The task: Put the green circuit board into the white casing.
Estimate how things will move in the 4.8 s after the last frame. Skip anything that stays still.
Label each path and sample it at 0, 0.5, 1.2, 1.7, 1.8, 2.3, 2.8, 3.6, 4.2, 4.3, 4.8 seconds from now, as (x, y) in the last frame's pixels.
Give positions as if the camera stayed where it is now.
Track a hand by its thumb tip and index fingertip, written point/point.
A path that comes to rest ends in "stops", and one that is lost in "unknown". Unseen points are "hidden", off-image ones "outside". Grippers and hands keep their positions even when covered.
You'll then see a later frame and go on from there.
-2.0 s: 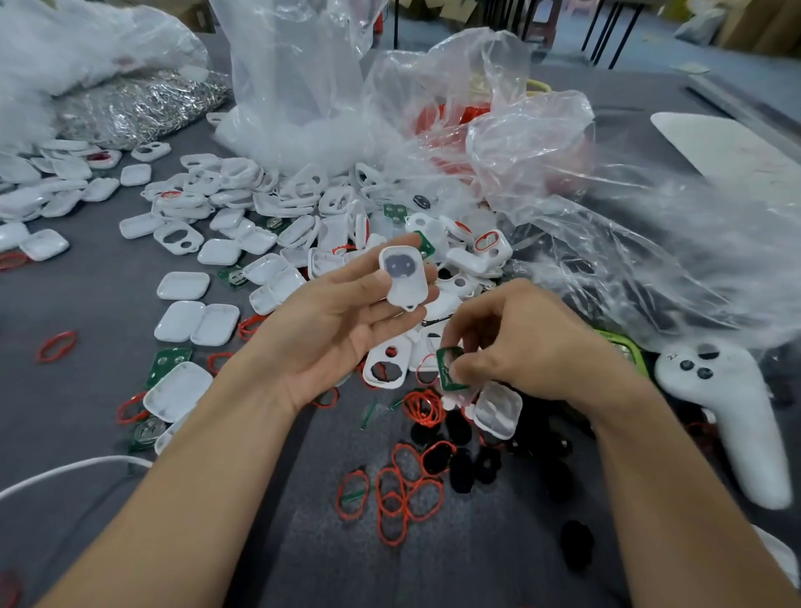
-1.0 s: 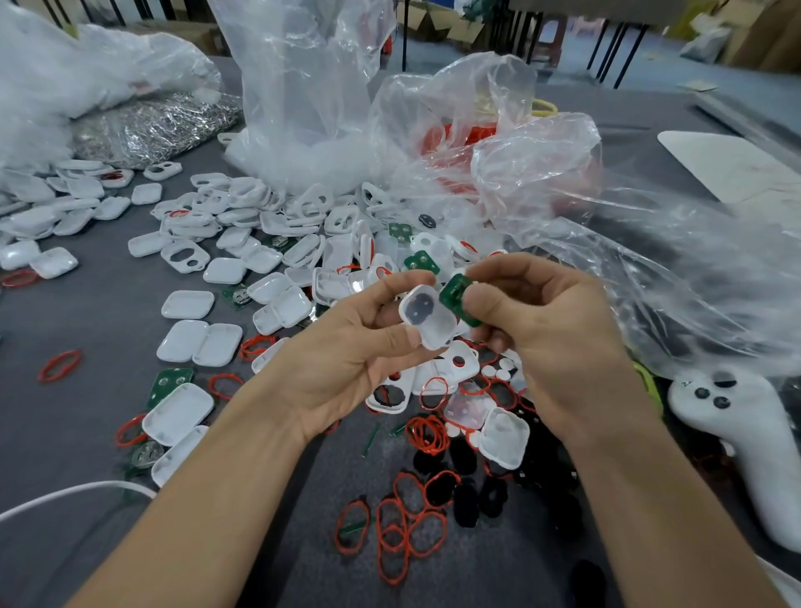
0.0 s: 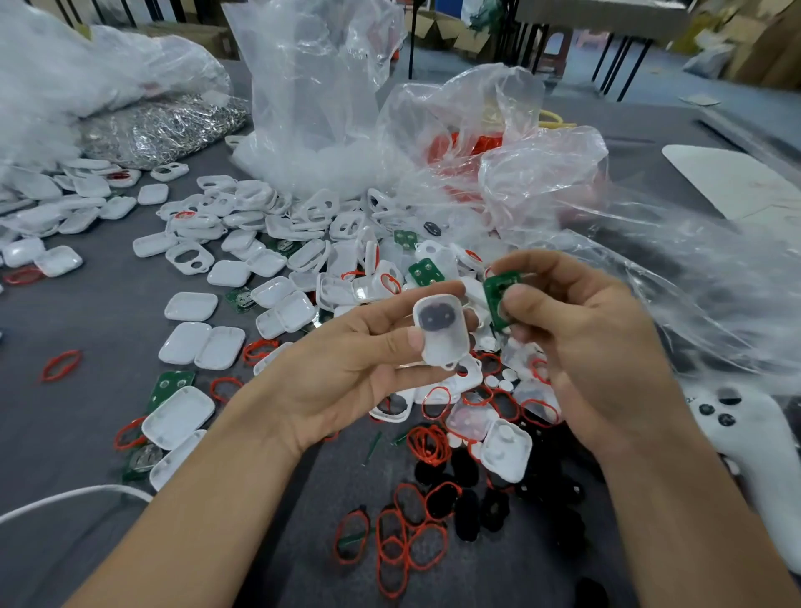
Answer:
white casing with black button: (441, 330) (438, 330) (442, 343) (445, 345) (446, 346) (443, 349) (439, 345) (432, 337) (441, 348) (440, 351) (430, 351)
green circuit board: (502, 300) (479, 308) (444, 339) (445, 342) (448, 342) (443, 345) (439, 343) (432, 333) (439, 342) (438, 345) (430, 349)
left hand: (434, 339)/(462, 292) (427, 322)/(465, 298) (430, 330)/(468, 309) (433, 333)/(470, 312) (434, 336)/(469, 312) (442, 360)/(467, 317) (442, 357)/(462, 315) (435, 346)/(453, 312) (443, 358)/(464, 317) (442, 361)/(463, 318) (417, 342)/(452, 322)
right hand: (495, 299)/(493, 274) (470, 309)/(490, 277) (443, 322)/(457, 329) (438, 320)/(456, 309) (441, 318)/(462, 309) (447, 302)/(457, 320) (455, 324)/(453, 322) (484, 294)/(466, 313) (448, 327)/(456, 332) (445, 328)/(454, 333) (435, 326)/(442, 329)

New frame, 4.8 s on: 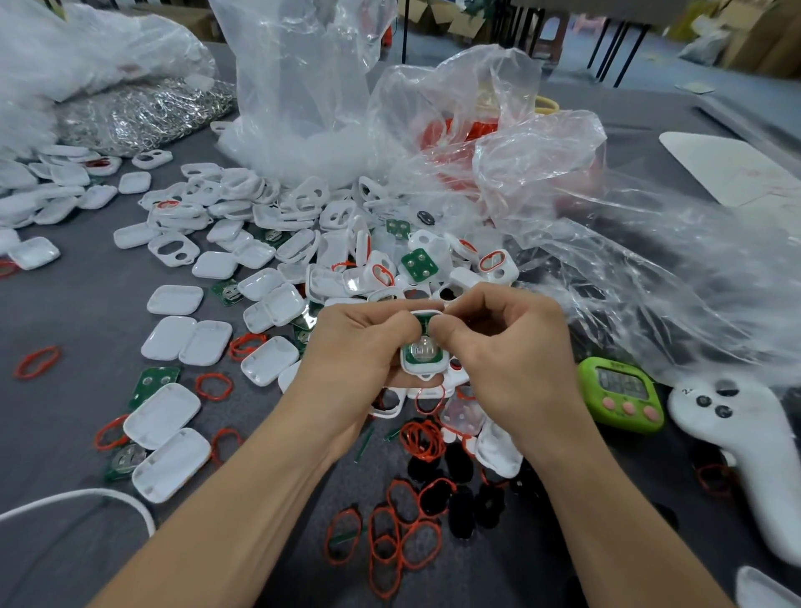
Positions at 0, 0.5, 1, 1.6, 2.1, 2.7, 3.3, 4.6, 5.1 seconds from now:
white casing with black button: (424, 345) (420, 329) (424, 330) (423, 317) (420, 320) (424, 324) (430, 311) (436, 317) (436, 318)
green circuit board: (424, 342) (420, 325) (424, 325) (423, 315) (420, 317) (424, 322) (430, 308) (438, 310) (437, 314)
left hand: (411, 335)/(446, 314) (410, 320)/(439, 302) (412, 324)/(442, 304) (418, 319)/(439, 291) (412, 317)/(439, 293) (392, 321)/(435, 300) (426, 323)/(447, 275) (431, 327)/(455, 284) (431, 328)/(456, 288)
right hand: (429, 319)/(436, 322) (431, 327)/(428, 311) (426, 336)/(433, 310) (438, 326)/(432, 301) (436, 334)/(428, 304) (436, 325)/(435, 310) (448, 311)/(452, 282) (442, 329)/(445, 307) (441, 331)/(442, 310)

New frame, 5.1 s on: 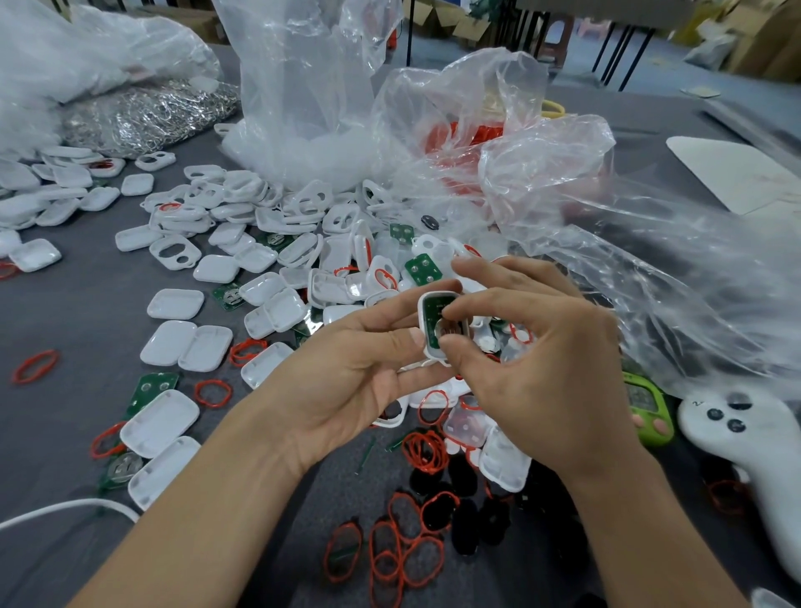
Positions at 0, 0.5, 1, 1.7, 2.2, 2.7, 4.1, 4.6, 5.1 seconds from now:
green circuit board: (441, 322) (441, 323) (439, 323) (438, 314) (443, 322) (448, 326) (445, 321) (458, 305) (448, 325)
right hand: (445, 340)/(446, 319) (445, 338)/(447, 322) (436, 341)/(443, 323) (462, 306)/(455, 282) (462, 323)/(453, 294) (451, 323)/(452, 281) (448, 335)/(443, 304) (458, 332)/(463, 302) (453, 345)/(450, 320)

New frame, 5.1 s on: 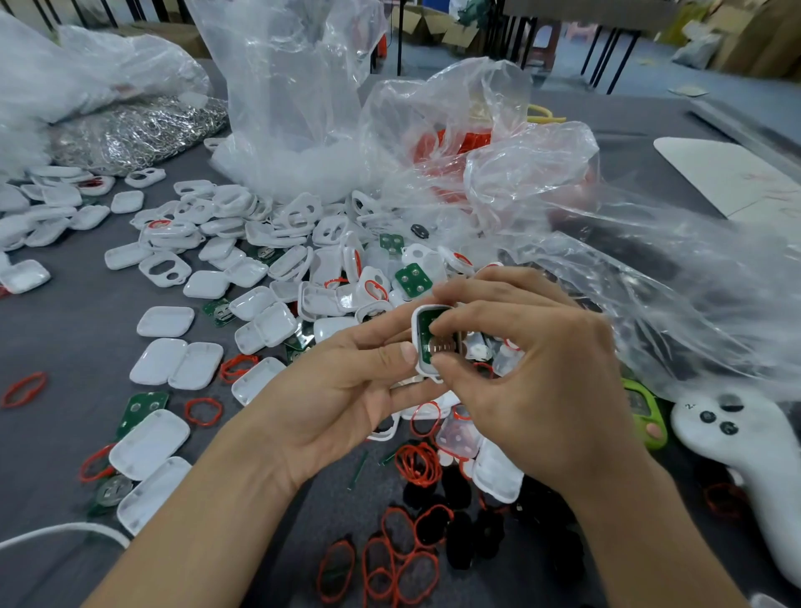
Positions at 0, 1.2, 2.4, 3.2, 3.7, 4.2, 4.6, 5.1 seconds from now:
white casing with black button: (433, 341) (432, 342) (426, 355) (423, 363) (416, 361) (415, 357) (380, 334) (382, 329)
green circuit board: (436, 337) (435, 338) (426, 352) (423, 361) (416, 358) (415, 354) (380, 331) (382, 326)
left hand: (431, 354)/(451, 306) (429, 354)/(449, 310) (432, 356)/(445, 323) (415, 362)/(449, 327) (409, 356)/(440, 327) (412, 347)/(438, 324) (373, 326)/(389, 308) (375, 323)/(390, 303)
right hand: (441, 357)/(437, 332) (437, 352)/(434, 333) (434, 342)/(419, 317) (430, 338)/(419, 327) (421, 351)/(407, 331) (416, 361)/(406, 330) (514, 298)/(491, 282) (461, 289)/(456, 275)

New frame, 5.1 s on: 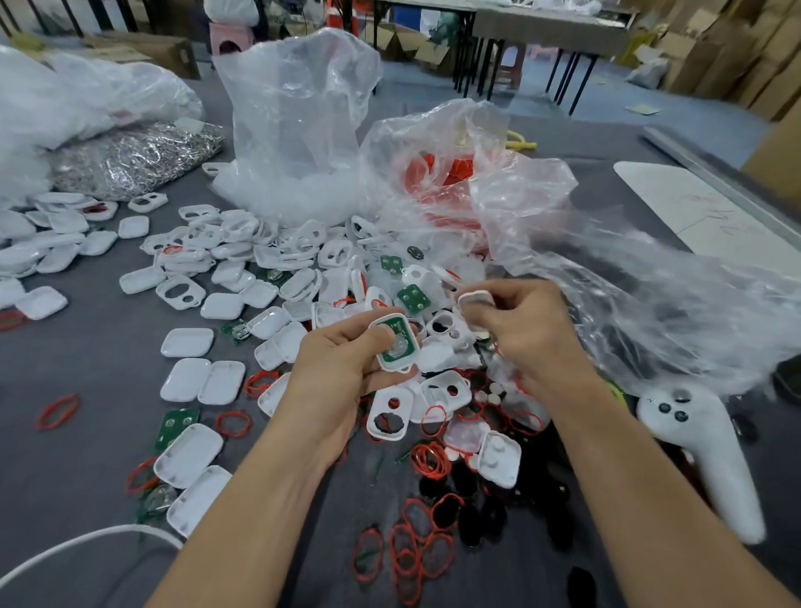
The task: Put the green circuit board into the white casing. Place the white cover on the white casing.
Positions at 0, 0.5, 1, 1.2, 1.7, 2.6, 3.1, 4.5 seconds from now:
white casing with black button: (394, 342) (409, 355) (412, 356) (413, 361) (426, 372) (428, 367) (429, 375) (437, 355)
green circuit board: (394, 340) (409, 352) (412, 354) (413, 359) hidden hidden hidden hidden
white cover: (476, 301) (457, 347) (452, 363) (446, 362) (431, 375) (431, 367) (432, 375) (444, 354)
left hand: (388, 337)/(401, 319) (405, 345)/(424, 331) (408, 351)/(428, 330) (409, 355)/(437, 331) (419, 362)/(446, 339) (420, 361)/(445, 334) (437, 358)/(446, 335) (436, 363)/(440, 316)
right hand: (460, 304)/(456, 293) (446, 366)/(437, 332) (444, 394)/(434, 331) (427, 397)/(431, 325) (420, 405)/(412, 341) (434, 351)/(434, 347) (433, 361)/(444, 363) (449, 349)/(444, 369)

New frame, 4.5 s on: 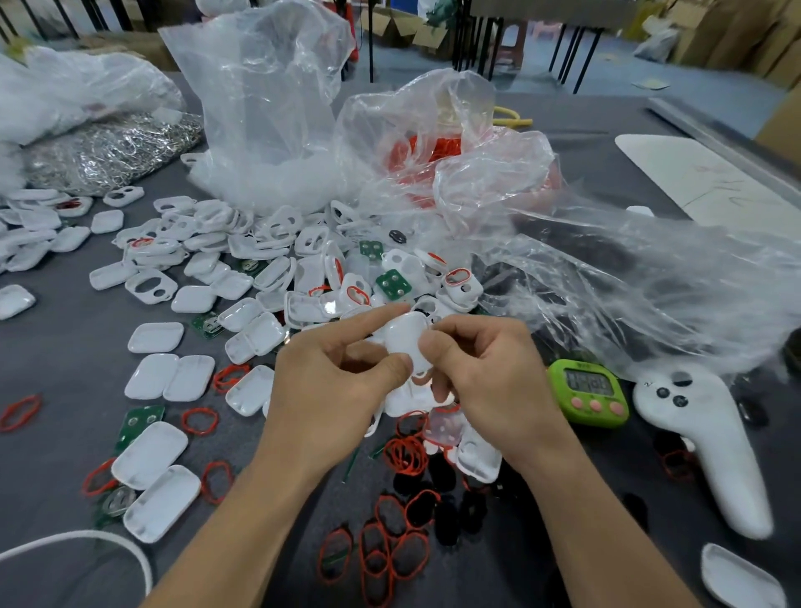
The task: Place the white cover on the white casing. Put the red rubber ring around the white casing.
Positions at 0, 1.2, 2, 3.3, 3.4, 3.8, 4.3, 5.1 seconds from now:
white casing with black button: (407, 342) (420, 351) (413, 351) (455, 351) (517, 395) (545, 463) hidden hidden
white cover: (407, 341) (420, 353) (413, 353) (454, 354) (517, 398) (545, 463) hidden hidden
white casing with empty cutouts: (372, 420) (372, 420) (372, 420) (372, 420) (372, 420) (363, 406) (353, 389) (340, 344)
left hand: (406, 351)/(408, 301) (402, 339)/(424, 316) (411, 339)/(424, 322) (362, 329)/(376, 301) (339, 331)/(346, 292) (364, 370)/(354, 267) (362, 398)/(388, 336) (356, 309)/(357, 329)
right hand: (421, 336)/(415, 357) (426, 336)/(395, 341) (409, 373)/(386, 348) (457, 373)/(449, 346) (522, 418)/(524, 384) (516, 454)/(528, 422) (457, 352)/(445, 339) (445, 332)/(434, 325)

